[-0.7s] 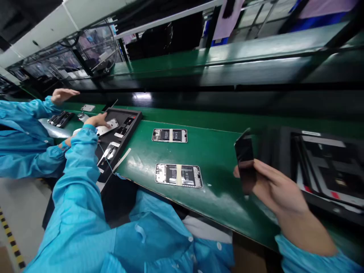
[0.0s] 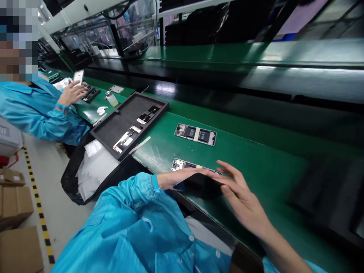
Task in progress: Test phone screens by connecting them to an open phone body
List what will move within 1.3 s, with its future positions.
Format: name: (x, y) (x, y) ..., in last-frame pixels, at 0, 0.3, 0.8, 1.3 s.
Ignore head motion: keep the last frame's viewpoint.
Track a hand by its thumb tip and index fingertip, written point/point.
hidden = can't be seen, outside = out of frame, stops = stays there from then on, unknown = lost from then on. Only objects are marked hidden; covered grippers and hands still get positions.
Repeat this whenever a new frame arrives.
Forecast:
open phone body with tape band: (195, 167) (195, 167) (195, 167) (193, 175)
black phone screen panel: (198, 184) (197, 189) (227, 185) (232, 183)
right hand: (220, 185)/(207, 180) (222, 187)/(209, 183) (236, 178)/(235, 179) (191, 169)/(187, 162)

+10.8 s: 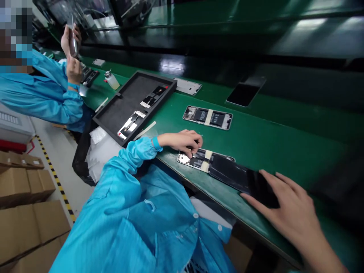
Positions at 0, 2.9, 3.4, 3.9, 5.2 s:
black phone screen panel: (242, 178) (160, 67) stops
black phone screen panel: hidden hidden (216, 210) (248, 175) (238, 173)
left hand: (193, 159)/(190, 155) (135, 129)/(131, 120) (214, 172)/(227, 189) (202, 155)/(200, 150) (184, 150)/(187, 147)

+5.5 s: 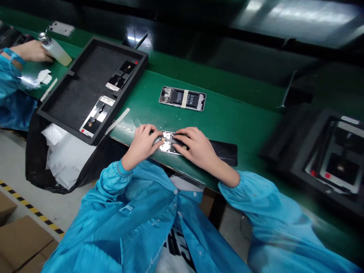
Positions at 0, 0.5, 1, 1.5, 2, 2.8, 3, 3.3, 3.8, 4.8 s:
open phone body with tape band: (177, 144) (176, 143) (179, 145) (177, 145) (178, 144) (178, 144) (178, 144) (178, 144) (182, 144) (185, 143)
black phone screen panel: (213, 152) (213, 152) (215, 153) (220, 153) (222, 153) (223, 153) (223, 154) (222, 155) (217, 151) (212, 148)
left hand: (163, 142)/(162, 134) (163, 141)/(160, 139) (168, 139)/(165, 139) (171, 153)/(170, 136) (169, 153)/(171, 141) (167, 153)/(171, 140) (167, 153)/(171, 140) (167, 153)/(171, 139) (167, 154)/(171, 140) (178, 155)/(191, 131)
right hand: (173, 144)/(171, 139) (172, 142)/(170, 143) (173, 147)/(167, 140) (176, 144)/(172, 139) (177, 143)/(173, 139) (176, 144)/(173, 140) (176, 144)/(173, 140) (177, 146)/(174, 137) (213, 162)/(225, 136) (208, 160)/(218, 136)

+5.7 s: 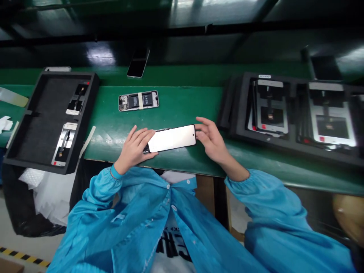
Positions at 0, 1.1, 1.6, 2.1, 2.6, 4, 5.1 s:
black phone screen panel: (172, 138) (175, 141) (173, 141) (173, 139) (173, 139) (169, 146) (148, 145)
left hand: (158, 152)/(156, 132) (158, 155)/(153, 134) (159, 156)/(155, 131) (146, 155)/(140, 127) (149, 152)/(151, 131) (140, 149)/(140, 144) (159, 186)/(139, 128)
right hand: (196, 133)/(195, 119) (202, 144)/(195, 125) (192, 138)/(190, 126) (188, 138)/(191, 124) (183, 145)/(186, 126) (173, 151)/(172, 128) (147, 170)/(147, 141)

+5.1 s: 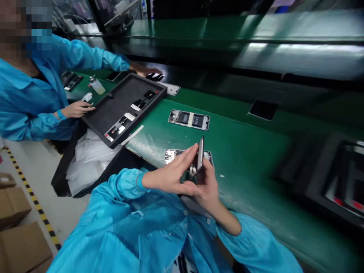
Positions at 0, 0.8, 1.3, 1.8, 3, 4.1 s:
black phone screen panel: (198, 159) (118, 123) (118, 126) (119, 132) stops
black phone screen panel: hidden outside outside hidden (222, 159) (226, 159)
left hand: (199, 201)/(195, 141) (124, 127)/(124, 118) unknown
right hand: (186, 181)/(194, 155) outside outside unknown

